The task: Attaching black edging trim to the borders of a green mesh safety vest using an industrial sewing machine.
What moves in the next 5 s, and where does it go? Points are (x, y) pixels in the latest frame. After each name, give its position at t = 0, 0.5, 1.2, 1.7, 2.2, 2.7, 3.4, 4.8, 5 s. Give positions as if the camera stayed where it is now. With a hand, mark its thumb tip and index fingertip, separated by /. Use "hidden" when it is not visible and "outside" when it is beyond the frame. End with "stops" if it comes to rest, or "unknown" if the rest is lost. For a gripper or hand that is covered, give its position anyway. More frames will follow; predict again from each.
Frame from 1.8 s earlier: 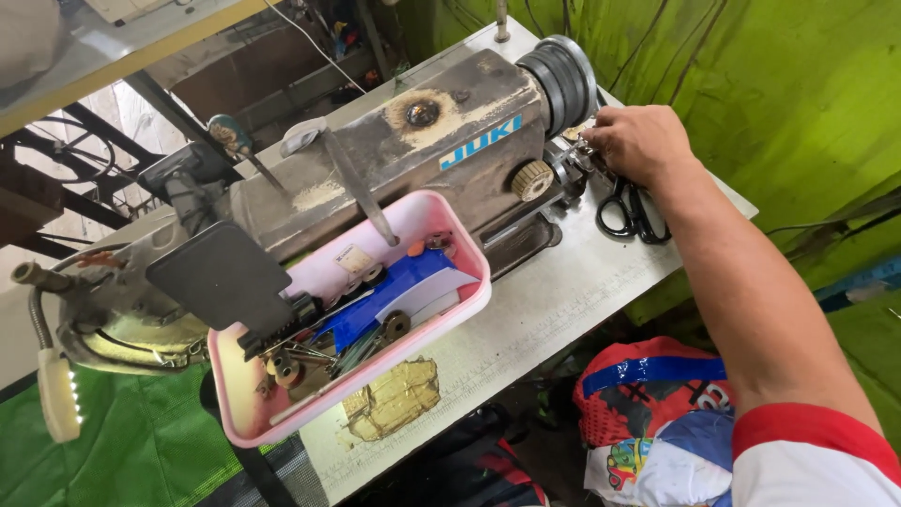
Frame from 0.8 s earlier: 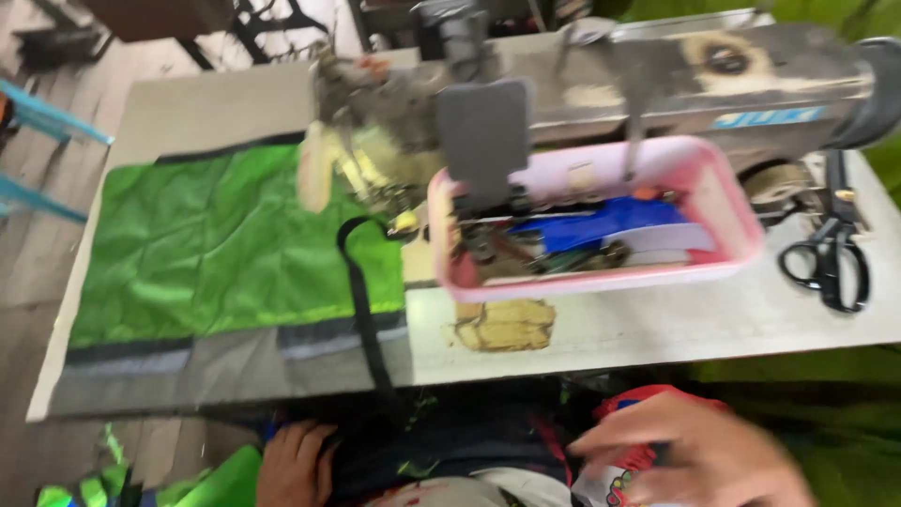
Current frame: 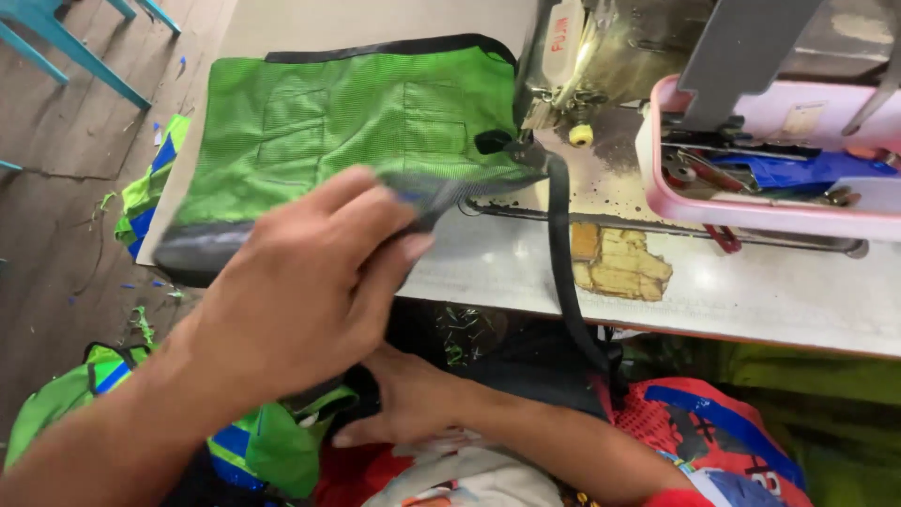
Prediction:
green and black mesh safety vest: (352, 176) (382, 254) (356, 252) (356, 243) (361, 235) (358, 254) (348, 231) (345, 222) (348, 215)
black edging trim strip: (560, 253) (560, 253) (543, 262) (534, 277) (533, 210) (538, 232) (556, 213) (509, 219) (510, 219)
left hand: (419, 244)/(403, 245) (494, 293)/(501, 253) (429, 250)/(439, 235) (502, 242)/(554, 236) (530, 257)/(571, 258) (327, 159)/(297, 119) (325, 133)/(303, 90) (330, 113)/(311, 72) (333, 107)/(314, 67)
right hand: (341, 444)/(334, 343) outside/(410, 478) (551, 359)/(556, 346) (525, 463)/(529, 476) (572, 245)/(563, 200) (553, 194)/(530, 176) (544, 179)/(542, 172) (520, 210)/(515, 203) (522, 204)/(516, 198)

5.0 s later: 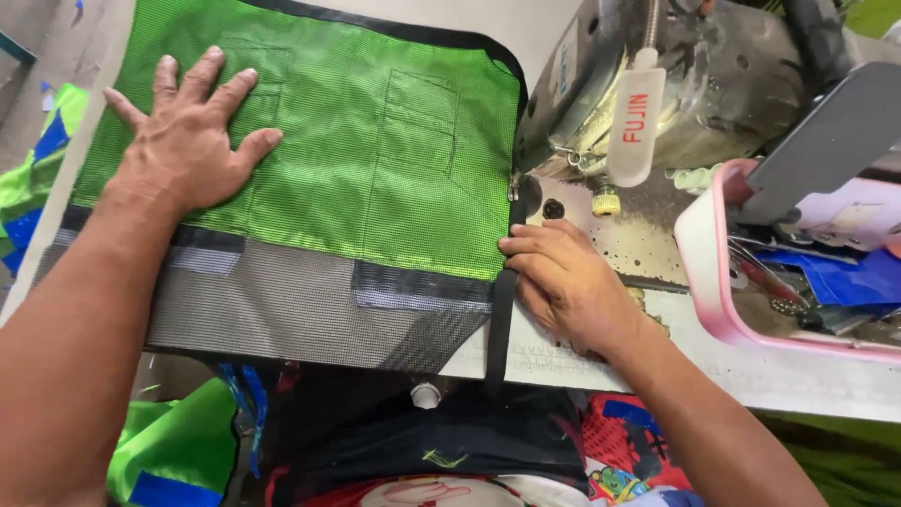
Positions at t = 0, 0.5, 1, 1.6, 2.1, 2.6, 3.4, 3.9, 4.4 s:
green and black mesh safety vest: (296, 239) (296, 248) (307, 249) (300, 275) (308, 256) (305, 258) (300, 258) (306, 248) (300, 230)
black edging trim strip: (504, 296) (529, 293) (537, 296) (533, 304) (549, 311) (534, 320) (537, 322) (518, 316) (514, 300)
left hand: (278, 133)/(252, 72) (447, 395)/(448, 332) (383, 419)/(364, 385) (367, 418)/(370, 417) (440, 463)/(444, 468) (459, 463)/(462, 446) (482, 327)/(505, 256) (480, 324)/(507, 252) (481, 300)/(505, 233)
right hand: (516, 273)/(510, 266) (542, 256)/(515, 256) (548, 262)/(520, 260) (543, 278)/(513, 272) (549, 289)/(525, 284) (547, 300)/(514, 293) (537, 301)/(514, 292) (538, 300)/(510, 293) (533, 284)/(508, 274)

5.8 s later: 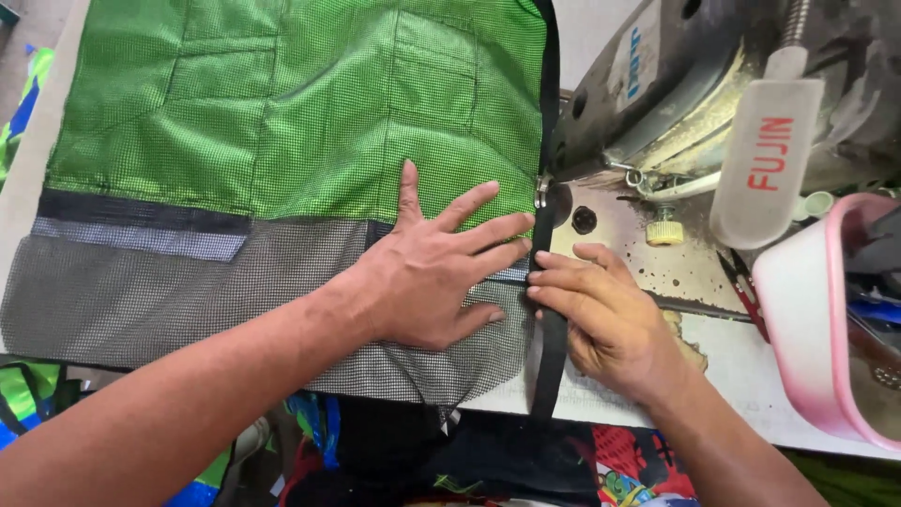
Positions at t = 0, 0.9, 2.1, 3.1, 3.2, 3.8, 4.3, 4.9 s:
green and black mesh safety vest: (303, 211) (305, 169) (279, 230) (317, 169) (316, 171) (311, 168) stops
black edging trim strip: (552, 324) (545, 319) (552, 339) (547, 334) (571, 322) (553, 331) (571, 342) (583, 312)
left hand: (501, 317)/(530, 247) (508, 265)/(536, 196) (508, 287)/(542, 211) (496, 285)/(526, 243) (495, 289)/(530, 242) (507, 242)/(523, 239) (556, 285)/(550, 291) (507, 295)/(527, 240)
right hand: (550, 307)/(533, 291) (561, 349)/(514, 339) outside (567, 307)/(540, 302) (580, 284)/(560, 290) (579, 305)/(559, 291) (619, 265)/(587, 244) (565, 261)/(564, 251)

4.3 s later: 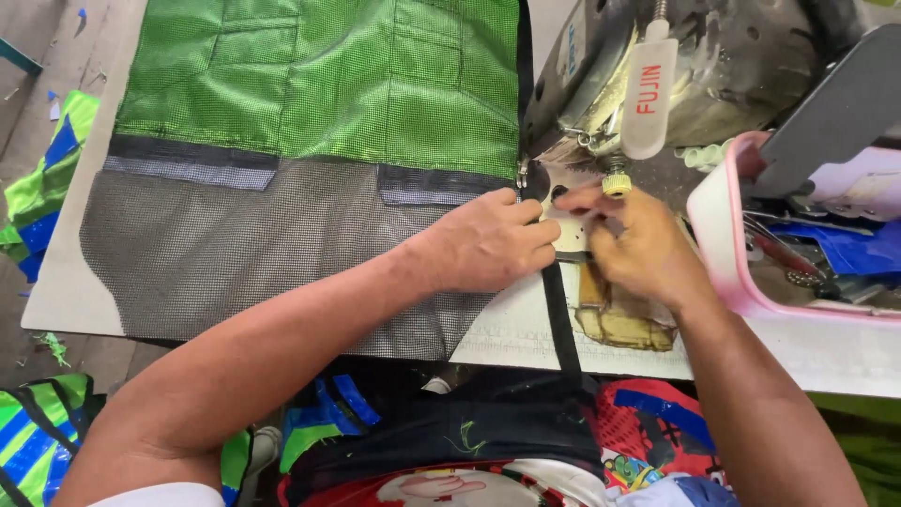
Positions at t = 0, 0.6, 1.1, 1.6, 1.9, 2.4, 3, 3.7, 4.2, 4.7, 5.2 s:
green and black mesh safety vest: (327, 162) (323, 159) (325, 156) (321, 155) (324, 145) (324, 140) (330, 122) (329, 119) (329, 115) (314, 126) (305, 159)
black edging trim strip: (556, 296) (564, 267) (534, 272) (527, 273) (534, 271) (547, 264) (537, 261) (560, 264) (539, 265) (537, 266) (537, 277)
left hand: (538, 244)/(534, 252) (497, 258)/(511, 210) (496, 259)/(510, 206) (497, 250)/(511, 198) (495, 237)/(509, 188) (494, 267)/(510, 217) (492, 248)/(512, 204) (475, 255)/(507, 213) (479, 251)/(509, 208) (488, 239)/(513, 191) (485, 240)/(509, 194)
right hand: (590, 223)/(562, 208) (543, 221)/(542, 213) (529, 236)/(522, 235) (527, 229)/(519, 227) (531, 217)/(520, 215) (536, 219)/(528, 217) (536, 213)/(525, 214) (541, 211)/(535, 206) (531, 214)/(524, 212) (529, 205)/(517, 202) (365, 498)/(336, 482)

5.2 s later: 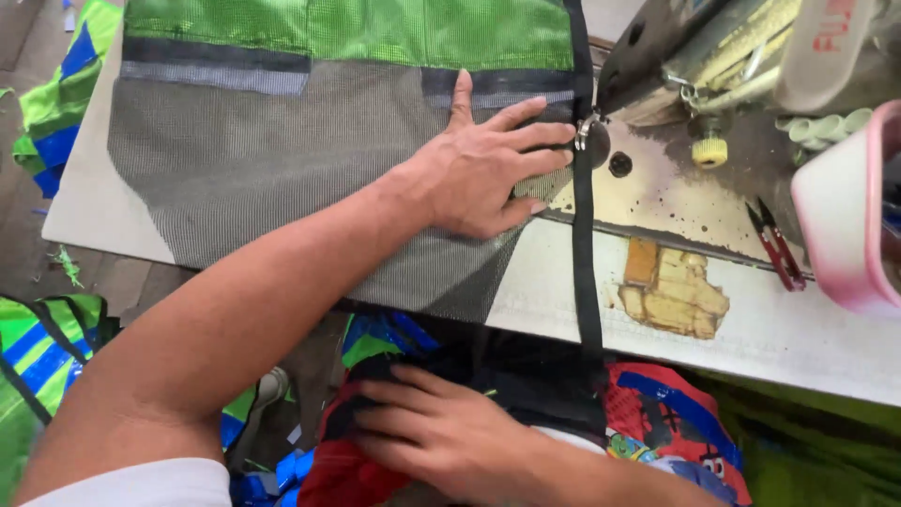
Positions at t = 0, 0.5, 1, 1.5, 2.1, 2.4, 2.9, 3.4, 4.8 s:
green and black mesh safety vest: (359, 92) (362, 94) (373, 96) (380, 75) (389, 50) (384, 58) (370, 74) (373, 78) (381, 79)
black edging trim strip: (584, 246) (584, 246) (584, 246) (584, 246) (590, 237) (604, 245) (592, 264) (599, 250) (593, 249)
left hand: (543, 206)/(574, 159) (544, 219)/(578, 159) (547, 234)/(589, 174) (539, 235)/(583, 171) (540, 215)/(584, 155) (555, 196)/(578, 157) (596, 187)/(599, 182) (606, 187)/(601, 188) (531, 209)/(573, 167)
right hand: (392, 454)/(362, 434) (335, 478)/(354, 467) (549, 504)/(543, 474) (576, 500)/(535, 463) (646, 268)/(595, 226) (647, 218)/(610, 216) (603, 251)/(590, 246) (617, 211)/(625, 156) (604, 202)/(596, 198)

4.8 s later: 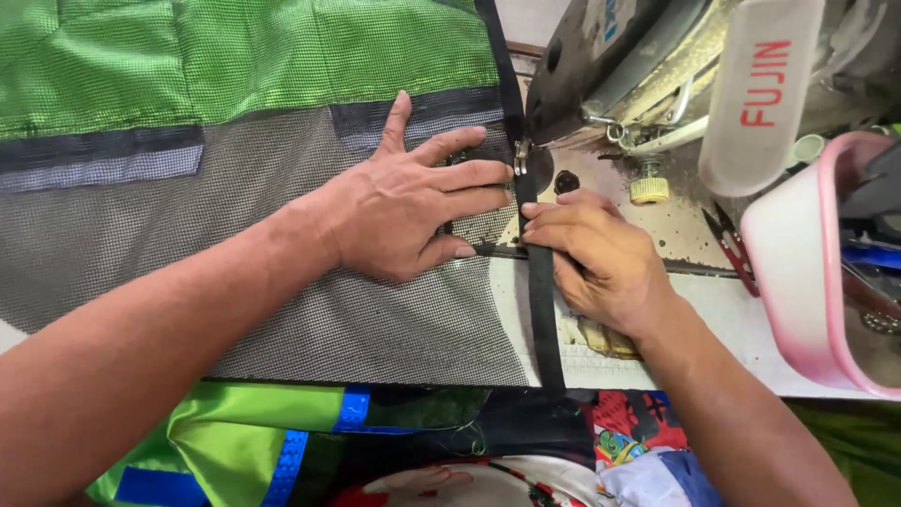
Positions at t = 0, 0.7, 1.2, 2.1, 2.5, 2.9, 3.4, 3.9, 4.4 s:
green and black mesh safety vest: (268, 134) (253, 127) (252, 134) (241, 171) (241, 188) (248, 208) (252, 213) (255, 199) (267, 157)
black edging trim strip: (541, 282) (541, 273) (543, 271) (561, 264) (549, 268) (542, 266) (581, 269) (552, 276) (543, 269)
left hand: (465, 253)/(505, 201) (478, 246)/(508, 186) (483, 255)/(505, 183) (501, 248)/(506, 166) (509, 242)/(499, 158) (516, 242)/(501, 155) (520, 249)/(498, 158) (516, 250)/(502, 160) (511, 222)/(506, 135)
right hand: (538, 244)/(530, 240) (546, 230)/(529, 224) (538, 231)/(525, 227) (545, 208)/(533, 203) (526, 230)/(519, 218) (521, 226)/(514, 216) (549, 213)/(545, 215) (525, 246)/(520, 235) (521, 227)/(519, 217)

